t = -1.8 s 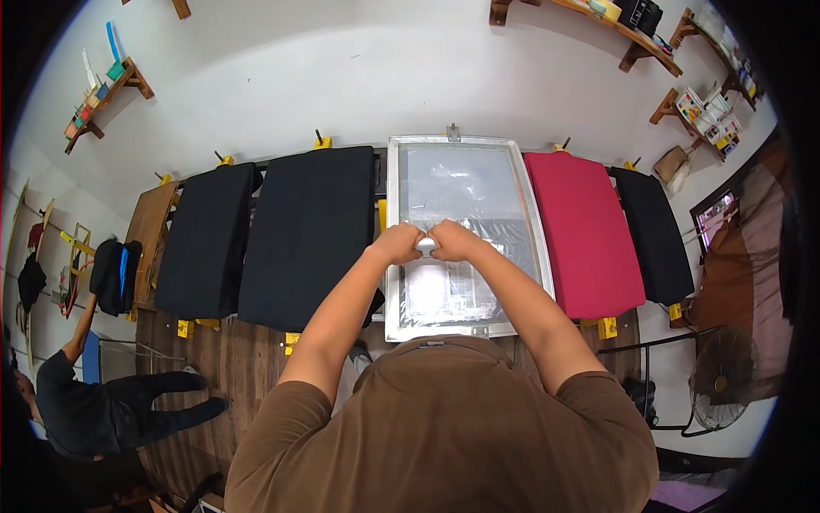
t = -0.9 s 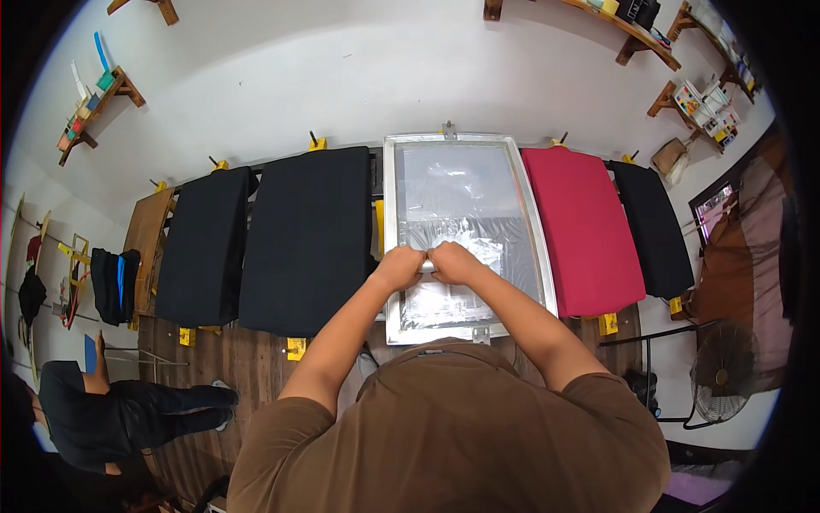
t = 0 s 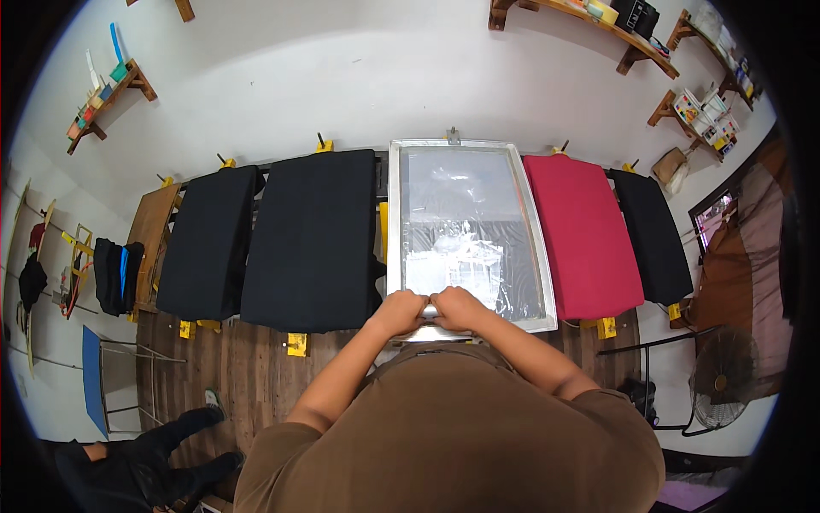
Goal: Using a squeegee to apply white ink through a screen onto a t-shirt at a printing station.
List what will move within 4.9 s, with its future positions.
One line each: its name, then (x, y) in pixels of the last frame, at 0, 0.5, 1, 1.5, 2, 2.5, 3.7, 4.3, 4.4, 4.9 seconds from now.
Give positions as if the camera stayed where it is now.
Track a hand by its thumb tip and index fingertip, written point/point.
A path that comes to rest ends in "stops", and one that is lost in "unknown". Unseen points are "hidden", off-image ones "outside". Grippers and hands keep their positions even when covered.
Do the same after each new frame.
metal-handled squeegee: (429, 310) (427, 258) (429, 290) (429, 318) (428, 250) (427, 250) (430, 314) (426, 255) (428, 254) (429, 291)
left hand: (421, 318)/(418, 309) (418, 267)/(419, 257) (418, 291)/(418, 285) (421, 320)/(421, 312) (421, 260)/(418, 251) (419, 257)/(419, 249) (421, 317)/(424, 304) (418, 266)/(420, 256) (418, 264)/(421, 253) (421, 292)/(421, 284)
right hand: (439, 318)/(440, 308) (436, 267)/(436, 256) (439, 289)/(436, 282) (438, 319)/(439, 310) (437, 260)/(438, 249) (437, 258)/(437, 249) (437, 320)/(438, 308) (436, 267)/(435, 255) (437, 263)/(435, 251) (440, 292)/(437, 282)

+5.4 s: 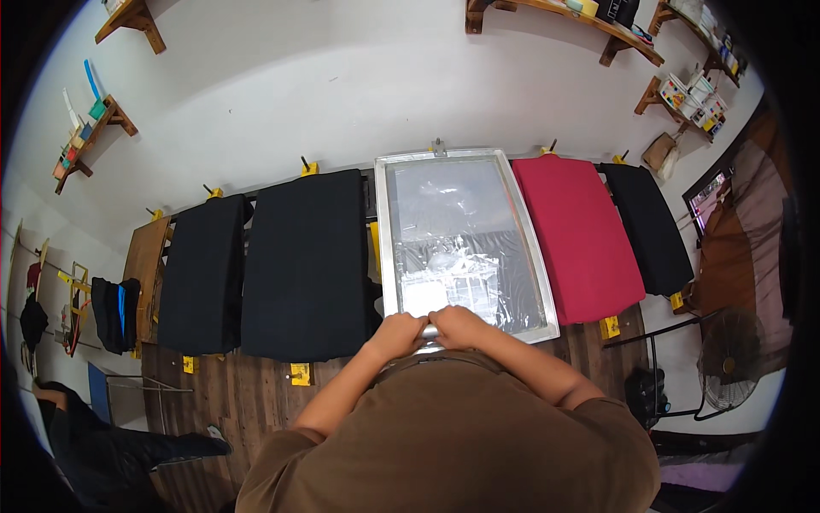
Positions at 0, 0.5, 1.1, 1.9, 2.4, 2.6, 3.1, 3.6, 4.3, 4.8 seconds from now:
metal-handled squeegee: (429, 331) (420, 274) (426, 310) (428, 316) (421, 278) (427, 294) (432, 335) (425, 282) (425, 307) (429, 336)
left hand: (421, 337)/(421, 326) (413, 282)/(412, 271) (418, 318)/(419, 304) (424, 330)/(421, 315) (418, 288)/(418, 277) (419, 301)/(420, 289) (423, 337)/(424, 325) (418, 295)/(419, 279) (418, 311)/(417, 302) (421, 338)/(420, 331)
right hand: (438, 336)/(437, 324) (430, 281)/(430, 271) (435, 318)/(434, 306) (436, 324)/(436, 313) (433, 286)/(431, 276) (435, 299)/(435, 286) (442, 338)/(440, 326) (435, 290)/(429, 278) (433, 312)/(435, 299) (439, 339)/(437, 328)

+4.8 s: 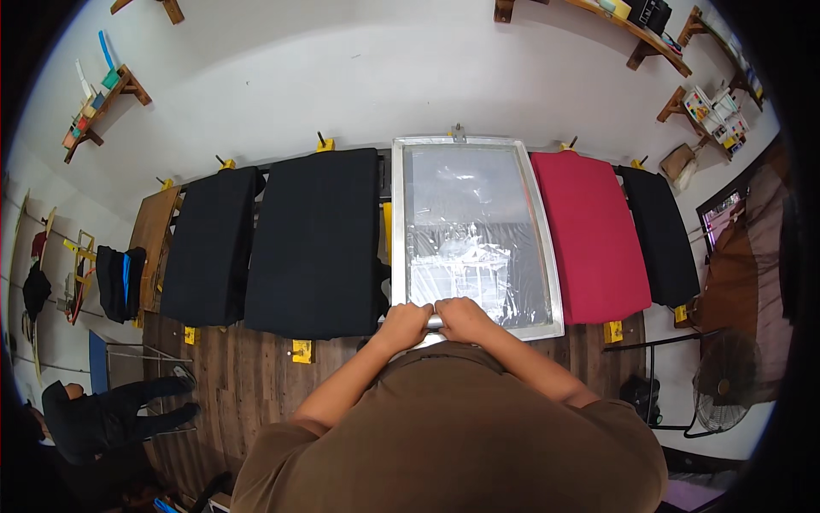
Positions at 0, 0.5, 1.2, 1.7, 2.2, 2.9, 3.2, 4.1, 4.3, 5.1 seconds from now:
metal-handled squeegee: (434, 323) (436, 329) (436, 348) stops
left hand: (426, 324)/(425, 316) (429, 337)/(425, 322) (425, 364)/(430, 335) (394, 327)/(392, 313) (296, 319)/(292, 332) (307, 319)/(300, 332) stops
right hand: (444, 326)/(442, 315) (443, 335)/(444, 321) (443, 362)/(444, 338) (499, 276)/(483, 276) (487, 342)/(493, 363) (489, 339)/(485, 356) stops

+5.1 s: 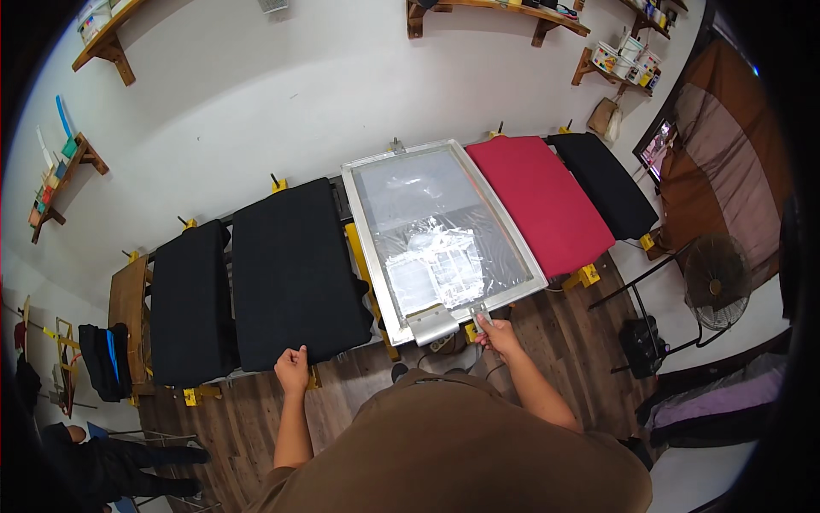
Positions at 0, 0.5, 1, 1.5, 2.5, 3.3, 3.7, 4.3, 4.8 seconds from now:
metal-handled squeegee: (432, 326) (432, 326) (432, 326) (432, 326) (426, 315) (424, 289) (421, 283) (413, 270) (412, 267)
right hand: (478, 315)/(478, 333) (478, 315)/(478, 331) (478, 315)/(478, 333) (477, 317)/(478, 337) (435, 322)/(428, 308) (429, 299)/(432, 287) (428, 292)/(431, 282) (417, 277)/(424, 268) (419, 276)/(426, 266)

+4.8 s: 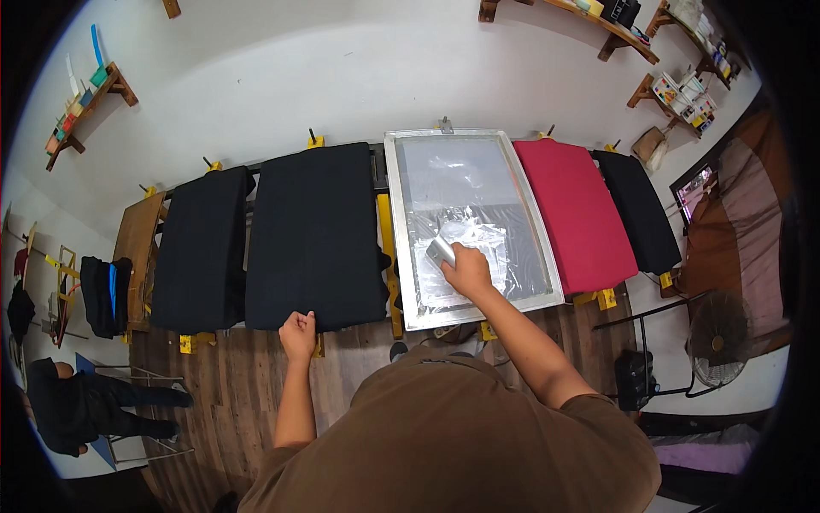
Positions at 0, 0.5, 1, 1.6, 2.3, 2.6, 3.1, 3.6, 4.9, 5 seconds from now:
metal-handled squeegee: (441, 253) (438, 262) (493, 266) (491, 261) (483, 256) (480, 253) (490, 251) (487, 255) (473, 245) (473, 245)
right hand: (446, 264)/(454, 255) (444, 271)/(451, 263) (496, 261)/(497, 258) (493, 257)/(494, 256) (486, 253)/(487, 251) (483, 251)/(484, 249) (493, 247)/(492, 247) (489, 251)/(490, 251) (478, 242)/(480, 238) (478, 242)/(480, 237)

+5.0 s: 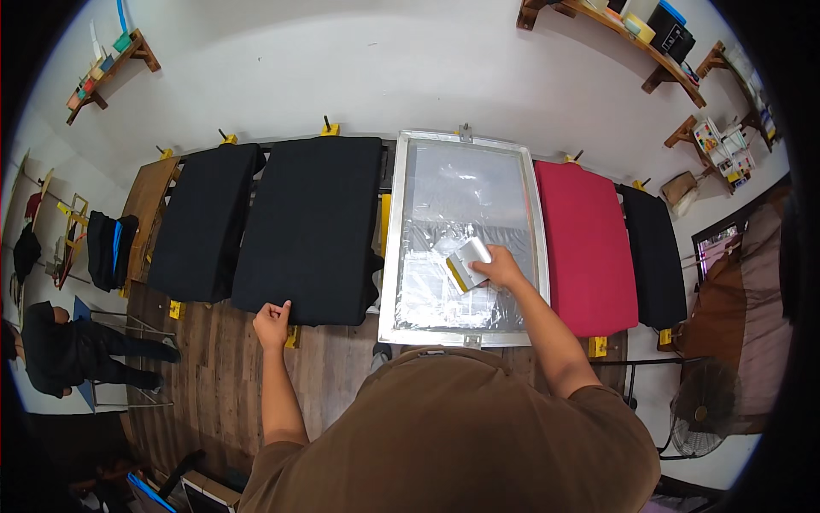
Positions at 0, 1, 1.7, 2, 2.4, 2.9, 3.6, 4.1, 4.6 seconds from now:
metal-handled squeegee: (468, 264) (445, 264) (439, 266) (434, 264) (423, 259) (421, 253) (425, 258) (424, 293) (422, 319)
left hand: (287, 301)/(280, 315) (285, 305)/(277, 318) (295, 304)/(286, 316) (292, 305)/(283, 315) (359, 271)/(348, 271) (416, 264)/(413, 247) (418, 266)/(414, 258) (414, 296)/(414, 288) (413, 319)/(412, 313)
right hand: (472, 263)/(476, 258) (450, 269)/(446, 254) (444, 273)/(445, 259) (442, 271)/(440, 255) (431, 267)/(429, 251) (428, 263)/(431, 251) (428, 270)/(433, 259) (435, 298)/(434, 292) (432, 323)/(432, 317)

